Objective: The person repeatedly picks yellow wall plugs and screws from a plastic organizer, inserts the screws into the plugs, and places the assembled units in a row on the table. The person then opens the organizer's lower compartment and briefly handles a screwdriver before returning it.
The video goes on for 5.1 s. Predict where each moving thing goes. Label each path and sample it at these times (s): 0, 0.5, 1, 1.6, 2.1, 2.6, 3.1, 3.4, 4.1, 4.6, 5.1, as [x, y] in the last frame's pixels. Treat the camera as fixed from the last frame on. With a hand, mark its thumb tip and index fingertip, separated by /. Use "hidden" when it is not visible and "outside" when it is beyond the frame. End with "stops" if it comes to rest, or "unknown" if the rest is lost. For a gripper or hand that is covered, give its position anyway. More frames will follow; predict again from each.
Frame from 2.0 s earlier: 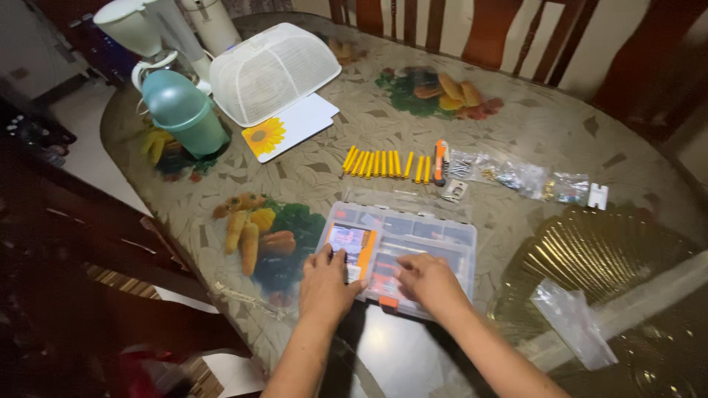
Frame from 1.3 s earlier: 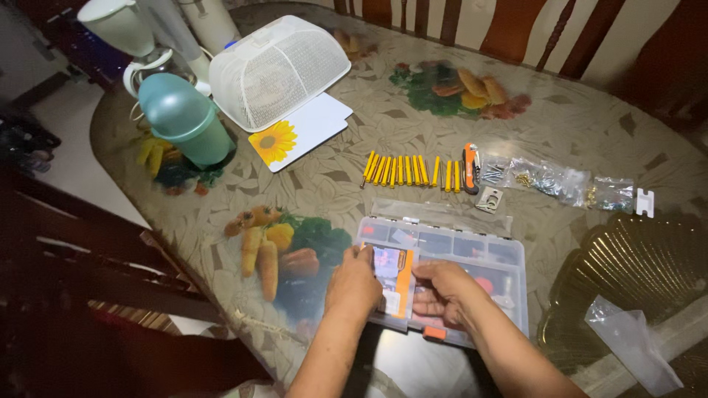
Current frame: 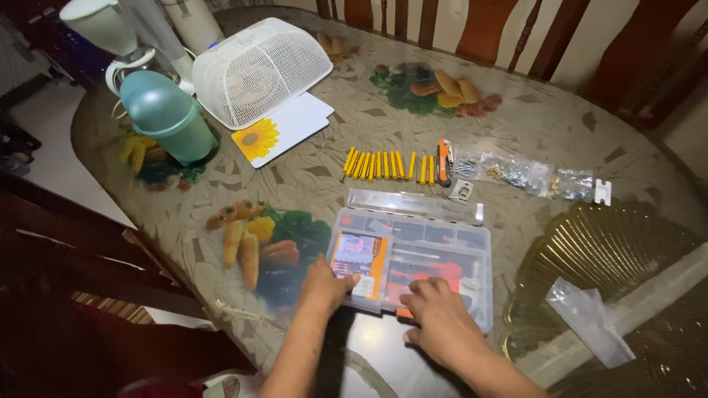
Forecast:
tool case with translucent lid: [408, 268] [417, 273] [421, 285] [429, 287] [432, 289] [430, 287] [428, 301] [425, 297] [421, 283] [417, 304] [417, 302]
left hand: [359, 277]/[317, 252] [362, 286]/[329, 273] [371, 295]/[320, 284] [405, 269]/[360, 249] [411, 249]/[381, 206] [365, 232]/[378, 222] [364, 219]/[379, 209] [366, 198]/[381, 194] [369, 208]/[373, 186] [356, 321]/[383, 265] [356, 327]/[385, 271]
right hand: [410, 342]/[403, 297] [429, 333]/[416, 302] [441, 343]/[428, 332] [444, 311]/[425, 299] [474, 236]/[441, 206] [467, 251]/[416, 221] [464, 234]/[416, 209] [464, 213]/[418, 196] [433, 207]/[422, 192] [447, 327]/[445, 302] [448, 320]/[449, 300]

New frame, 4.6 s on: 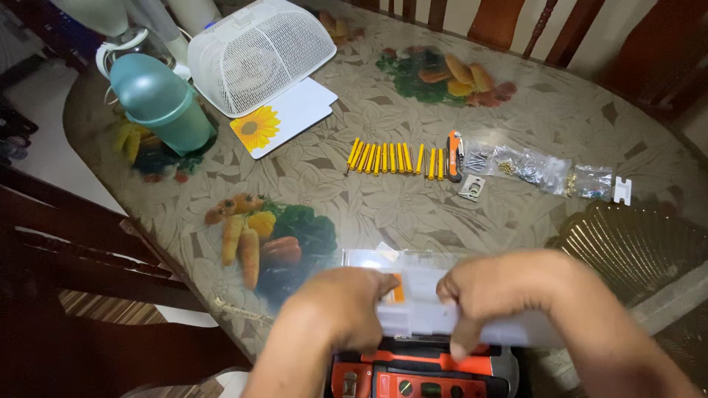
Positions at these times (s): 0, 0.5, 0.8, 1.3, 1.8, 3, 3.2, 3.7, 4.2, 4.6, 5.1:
tool case with translucent lid: [429, 332] [429, 330] [423, 295] [422, 285] [426, 293] [431, 302] [435, 301] [432, 303] [423, 306] [417, 306] [416, 308]
left hand: [362, 348]/[391, 282] [362, 353]/[393, 288] [388, 223]/[389, 192] [381, 186]/[377, 165] [421, 300]/[406, 254] [419, 309]/[422, 279] [405, 316]/[407, 284] [381, 342]/[375, 304] [382, 364]/[365, 318] [379, 366]/[362, 319] [363, 359]/[354, 321]
right hand: [463, 360]/[459, 327] [464, 354]/[463, 325] [447, 223]/[439, 200] [426, 185]/[428, 177] [425, 190]/[428, 185] [433, 223]/[429, 197] [434, 248]/[430, 221] [434, 323]/[431, 281] [428, 357]/[433, 312] [419, 358]/[430, 314] [417, 361]/[431, 317]

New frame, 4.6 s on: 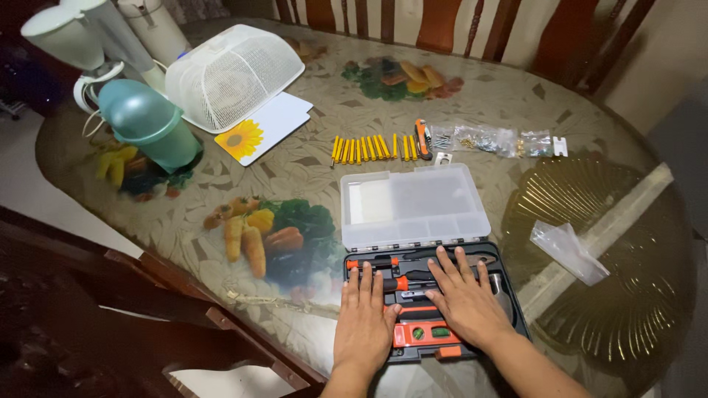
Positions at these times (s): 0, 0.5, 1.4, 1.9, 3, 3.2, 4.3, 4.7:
small orange and black screwdriver: [377, 263] [377, 263] [377, 263] [377, 263] [377, 263] [377, 263] [391, 260] [396, 259]
left hand: [399, 306]/[376, 273] [384, 303]/[370, 274] [372, 305]/[378, 269] [387, 294]/[389, 276] [386, 270]/[384, 257] [386, 269]/[385, 257] [384, 267]/[385, 257] [389, 264]/[390, 255]
right hand: [430, 295]/[432, 259] [429, 298]/[433, 261] [478, 293]/[450, 269] [481, 292]/[460, 264] [479, 290]/[462, 262] [480, 289]/[462, 261] [476, 291]/[463, 258] [480, 295]/[469, 260]

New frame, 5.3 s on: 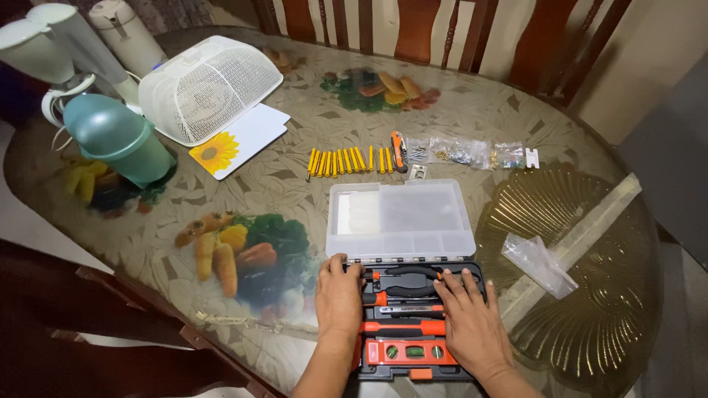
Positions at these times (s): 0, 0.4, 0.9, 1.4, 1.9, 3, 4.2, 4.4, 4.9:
tool case with translucent lid: [405, 266] [405, 266] [405, 266] [405, 266] [402, 251] [402, 244] stops
small orange and black screwdriver: [368, 275] [367, 274] [364, 273] [367, 271] [368, 261] [376, 247] [397, 246] [403, 243] [448, 237]
left hand: [359, 281]/[361, 273] [359, 280]/[359, 269] [359, 277]/[358, 268] [360, 275]/[359, 266] [360, 266]/[359, 258] [372, 253]/[369, 244] [402, 251]/[402, 251] [406, 248]/[406, 249] [446, 249]/[446, 242]
right hand: [448, 311]/[438, 277] [442, 309]/[436, 276] [441, 305]/[435, 273] [441, 304]/[435, 272] [442, 292]/[434, 262] [440, 282]/[434, 256] [416, 272]/[418, 259] [417, 270]/[418, 261] [450, 265]/[451, 259]

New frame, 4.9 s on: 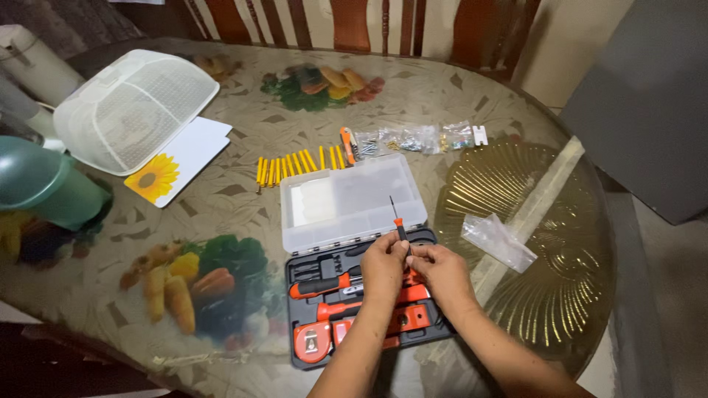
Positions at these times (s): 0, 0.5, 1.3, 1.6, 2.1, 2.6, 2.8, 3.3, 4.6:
small orange and black screwdriver: [402, 233] [440, 208] [443, 177] [445, 176] [445, 179] [445, 181] [445, 181] [443, 179] [479, 149]
empty clear plastic bag: [498, 241] [498, 241] [498, 241] [498, 241] [498, 241] [491, 251] [494, 256] [501, 269] [452, 179]
left hand: [405, 244]/[405, 236] [436, 231]/[428, 216] [433, 218]/[428, 194] [435, 216]/[429, 195] [440, 208]/[434, 192] [459, 215]/[462, 204] [480, 230]/[477, 213] [494, 247]/[488, 241] [471, 198]/[463, 172]
right hand: [410, 259]/[411, 253] [439, 231]/[442, 227] [438, 199]/[443, 201] [438, 199]/[445, 197] [439, 200]/[450, 194] [479, 209]/[474, 205] [496, 230]/[481, 225] [444, 204]/[436, 198] [488, 174]/[482, 172]

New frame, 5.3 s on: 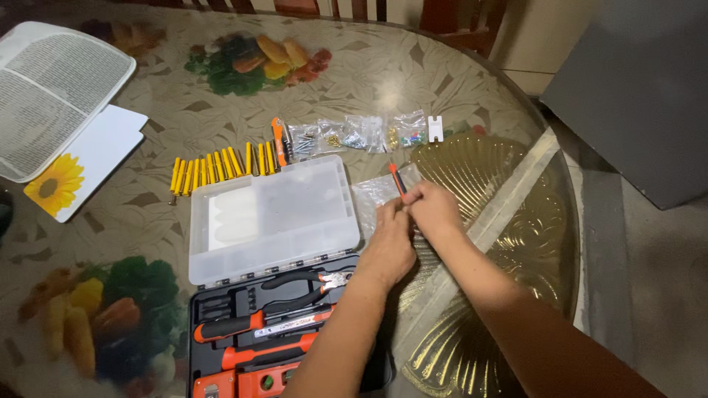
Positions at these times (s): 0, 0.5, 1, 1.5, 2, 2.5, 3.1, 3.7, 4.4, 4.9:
small orange and black screwdriver: [398, 181] [376, 199] [403, 195] [379, 199] [369, 203] [369, 209] [367, 210] [369, 211] [363, 212] [362, 210]
left hand: [401, 241]/[405, 215] [387, 235]/[371, 205] [389, 262]/[382, 231] [386, 257]/[380, 226] [382, 256]/[369, 224] [387, 284]/[369, 249] [377, 305]/[356, 268] [355, 353]/[340, 310] [356, 354]/[330, 308] [358, 355]/[330, 311]
right hand: [411, 207]/[409, 202] [392, 218]/[392, 214] [420, 216]/[416, 209] [397, 219]/[393, 214] [380, 222]/[379, 218] [375, 225]/[385, 217] [373, 226]/[384, 219] [376, 228]/[387, 215] [370, 227]/[387, 214] [368, 226]/[386, 213]

